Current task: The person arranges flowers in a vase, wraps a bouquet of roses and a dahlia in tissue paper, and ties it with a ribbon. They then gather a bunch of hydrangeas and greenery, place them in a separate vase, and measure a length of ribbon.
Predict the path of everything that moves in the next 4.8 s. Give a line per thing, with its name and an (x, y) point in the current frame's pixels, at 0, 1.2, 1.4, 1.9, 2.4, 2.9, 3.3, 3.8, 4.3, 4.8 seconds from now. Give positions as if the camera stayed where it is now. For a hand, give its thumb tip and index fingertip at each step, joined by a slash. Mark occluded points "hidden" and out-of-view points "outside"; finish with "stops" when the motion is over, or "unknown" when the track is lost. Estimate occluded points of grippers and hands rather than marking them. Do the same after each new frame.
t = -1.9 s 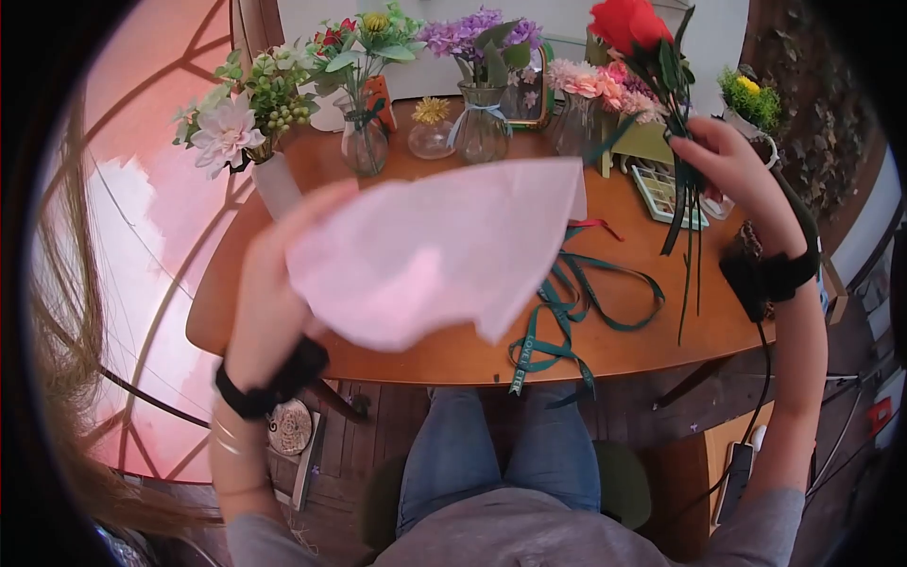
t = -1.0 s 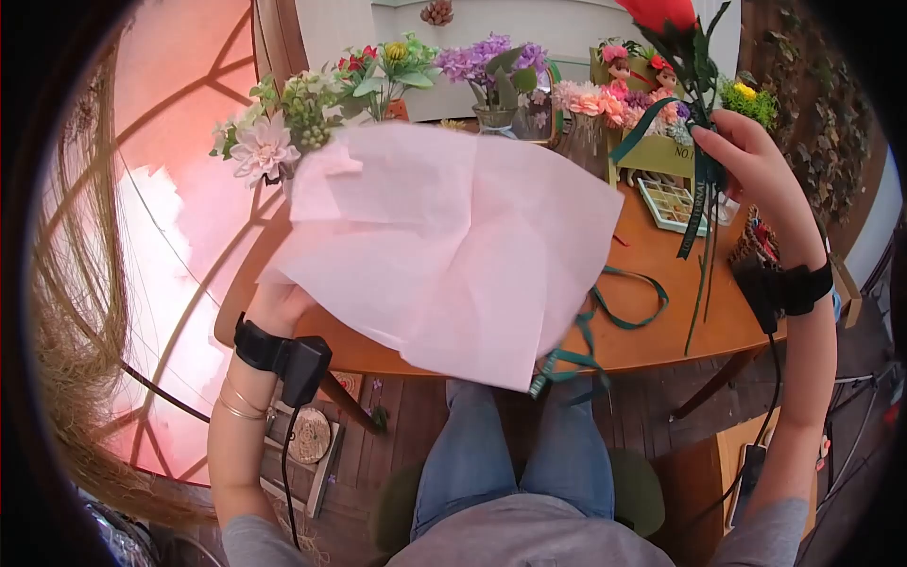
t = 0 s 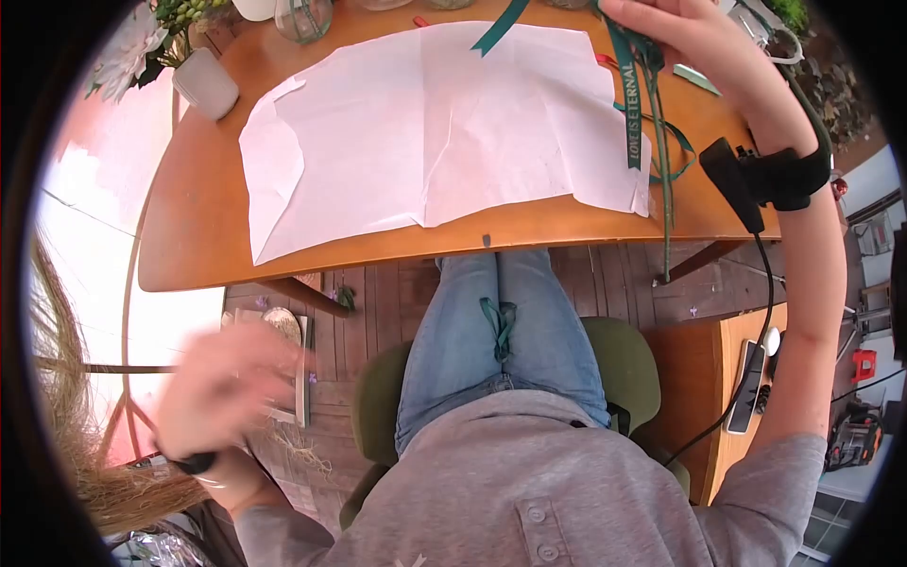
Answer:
pink tissue paper: (439, 130) (439, 130) (439, 130) (422, 131) (416, 79) outside (407, 65) (405, 140) (407, 176) (435, 172)
red roses: (646, 64) hidden hidden (574, 32) (587, 81) (617, 44) outside outside (457, 40) (448, 25)
green printed ribbon: (629, 64) (764, 12) (780, 32) (603, 80) (612, 121) (636, 87) (679, 30) (463, 30) (462, 86) (453, 77)
green printed ribbon: (499, 326) outside (614, 3) (583, 19) stops
left hand: (292, 374)/(300, 347) outside outside (385, 64)/(385, 46) (360, 2)/outside outside (312, 24)/(316, 43) (320, 59)/(317, 71) (266, 151)/(292, 114) (290, 157)/(313, 133)
right hand: (601, 7)/(625, 36) outside/(763, 19) (784, 21)/(783, 44) (625, 98)/(628, 120) (621, 129)/(632, 143) (639, 89)/(654, 105) (683, 13)/(696, 36) (466, 0)/(497, 24) (462, 76)/(492, 88) (449, 57)/(487, 70)

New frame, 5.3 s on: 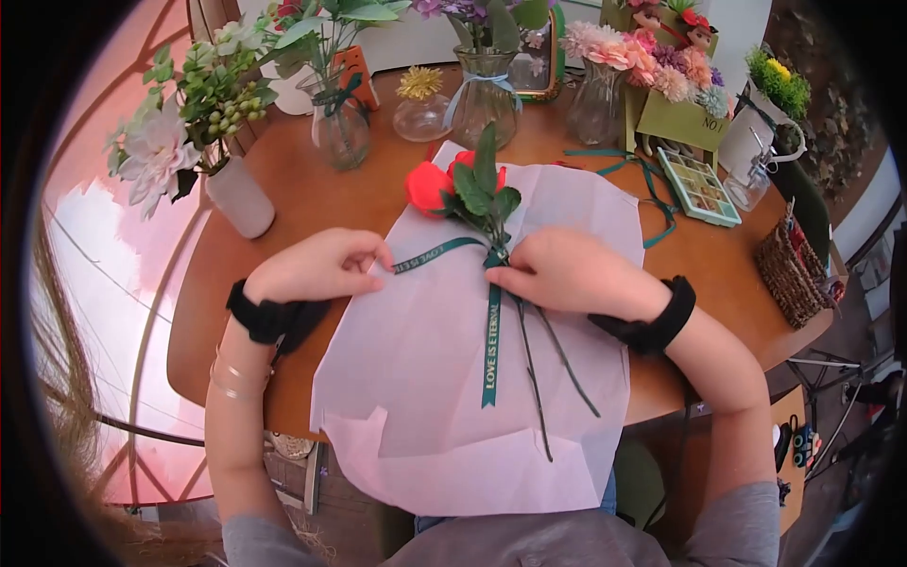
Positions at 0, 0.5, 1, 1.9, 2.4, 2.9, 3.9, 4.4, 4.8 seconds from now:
pink tissue paper: (475, 340) (480, 333) (497, 347) stops
red roses: (489, 224) (490, 208) (486, 217) (482, 210) (494, 215) (503, 224) (494, 231) (503, 236) (501, 235)
green printed ribbon: (495, 262) (487, 229) (491, 246) (505, 274) (516, 263) (532, 272) (601, 211) (647, 178) (770, 165)
left hand: (378, 289)/(385, 275) (379, 287)/(384, 269) (373, 295)/(382, 273) (477, 253)/(469, 249) (482, 237)/(474, 242) (507, 207)/(504, 205) (533, 146)/(535, 155) (480, 311)/(503, 297) (462, 330)/(480, 307)
right hand: (501, 277)/(536, 289) (499, 257)/(527, 273) (504, 278)/(530, 290) (498, 274)/(507, 283) (509, 271)/(519, 285) (524, 289)/(539, 301) (517, 231)/(534, 261) (673, 77)/(630, 83) (792, 116)/(773, 109)

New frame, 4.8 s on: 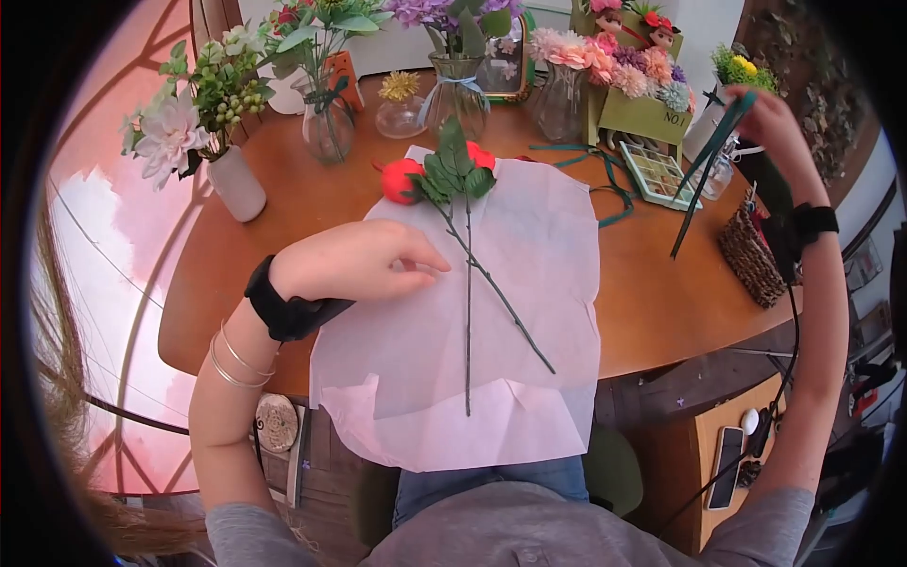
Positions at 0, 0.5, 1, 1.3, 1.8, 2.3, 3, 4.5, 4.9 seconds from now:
red roses: (459, 213) (459, 213) (458, 202) (487, 160) (455, 180) (457, 210) (456, 210) (445, 210) (445, 210)
green printed ribbon: (716, 142) (688, 190) (661, 232) stops
pale pink dahlia: (167, 137) (167, 137) (167, 137) (167, 137) (167, 137) (167, 137) (167, 137) hidden (364, 51)
left hand: (421, 283)/(438, 269) (447, 311)/(473, 262) (392, 348)/(404, 308) (394, 342)/(402, 307) (442, 193)/(449, 204) (435, 252)/(438, 228) (449, 287)/(460, 238) unknown
right hand: (740, 98)/(721, 93) (574, 195)/(567, 188) (478, 257)/(478, 253) (510, 202)/(529, 215) (465, 211)/(482, 248) (466, 245)/(494, 248) (476, 236)/(488, 239) (487, 197)/(497, 198) (523, 149)/(514, 176)

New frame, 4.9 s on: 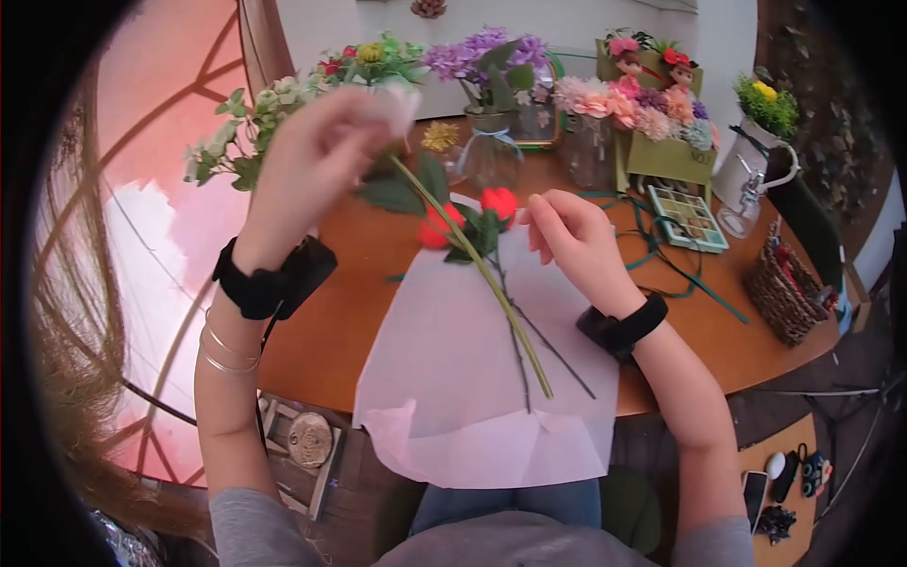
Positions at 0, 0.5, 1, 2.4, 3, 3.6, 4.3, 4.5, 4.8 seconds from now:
pale pink dahlia: (394, 120) (500, 218) (462, 237) (454, 193) stops
leafy white flower sprig: (241, 130) (241, 130) (241, 130) (241, 130) (241, 130) (246, 141) (228, 128) (218, 131) (186, 137)
left hand: (368, 130)/(376, 115) (510, 193)/(498, 192) (416, 234)/(406, 240) (411, 267)/(408, 269) (317, 202)/(317, 201) (264, 190)/(262, 183) (247, 169)/(247, 165) (244, 170)/(243, 168) (219, 159)/(214, 160)
right hand: (534, 205)/(528, 229) (509, 297)/(524, 296) (510, 308)/(526, 307) (490, 267)/(518, 280) (554, 268)/(570, 273) stops

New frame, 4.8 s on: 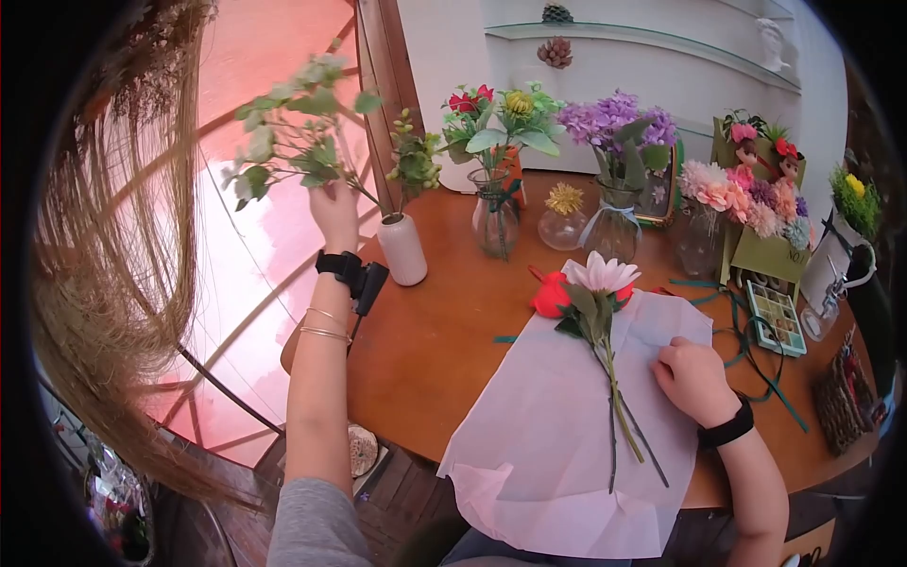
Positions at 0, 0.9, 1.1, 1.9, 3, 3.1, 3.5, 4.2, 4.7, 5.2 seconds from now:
red roses: (584, 325) (584, 325) (584, 325) (584, 325) (585, 321) (586, 321) (591, 309) (712, 286) (736, 306) (704, 310)
pale pink dahlia: (601, 278) (601, 278) (601, 278) (601, 278) (611, 270) (611, 269) (622, 266) (753, 245) (775, 258) (740, 253)
leafy white flower sprig: (305, 139) (499, 219) (533, 235) (553, 222) (487, 281) (484, 280) (495, 270) (549, 246) (581, 281) (582, 306)
left hand: (338, 171)/(332, 171) (496, 345)/(494, 288) (504, 365)/(512, 311) (531, 379)/(535, 325) (494, 420)/(515, 346) (496, 421)/(520, 356) (514, 417)/(526, 329) (602, 360)/(603, 313) (598, 355)/(599, 339) (593, 362)/(593, 354)
right hand: (660, 366)/(670, 371) (648, 423)/(650, 396) (678, 440)/(651, 392) (634, 375)/(666, 385) (595, 370)/(613, 383) (594, 366)/(611, 377) (608, 361)/(620, 362) (722, 354)/(733, 363) (741, 383)/(757, 394) (718, 390)/(731, 401)

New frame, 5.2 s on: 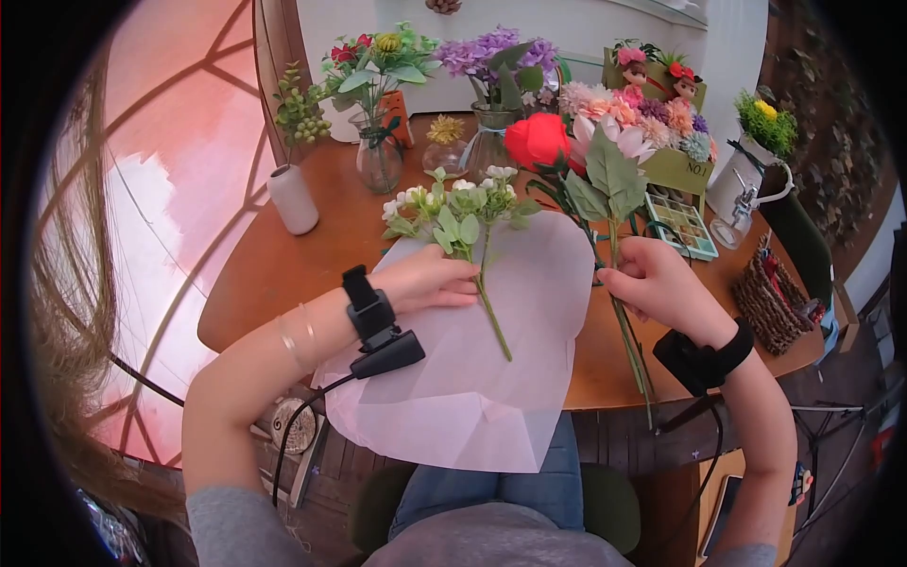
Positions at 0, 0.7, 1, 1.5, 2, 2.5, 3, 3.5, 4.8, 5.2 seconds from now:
pink tissue paper: (471, 340) (471, 340) (471, 340) (471, 340) (471, 340) (471, 340) (459, 333) (440, 328) (437, 338) (447, 327)
red roses: (574, 196) (431, 252) (429, 246) (435, 239) stops
pale pink dahlia: (612, 145) (451, 190) (443, 187) (503, 168) (507, 185) (496, 191) (492, 184) stops
leafy white flower sprig: (456, 215) (418, 198) stops
left hand: (476, 269)/(478, 264) (431, 305)/(447, 280) (434, 304)/(450, 281) (434, 308)/(453, 274) (441, 320)/(462, 290) (452, 330)/(473, 305) (449, 327)/(475, 303) (455, 343)/(474, 308) (453, 341)/(477, 303) (435, 291)/(460, 281)
right hand: (607, 276)/(626, 287) (472, 293)/(490, 298) (465, 296)/(485, 300) (483, 268)/(496, 289) (468, 266)/(483, 296) (464, 277)/(491, 303) (582, 270)/(591, 262) (559, 251)/(546, 228) (514, 297)/(506, 235) (577, 264)/(589, 258)

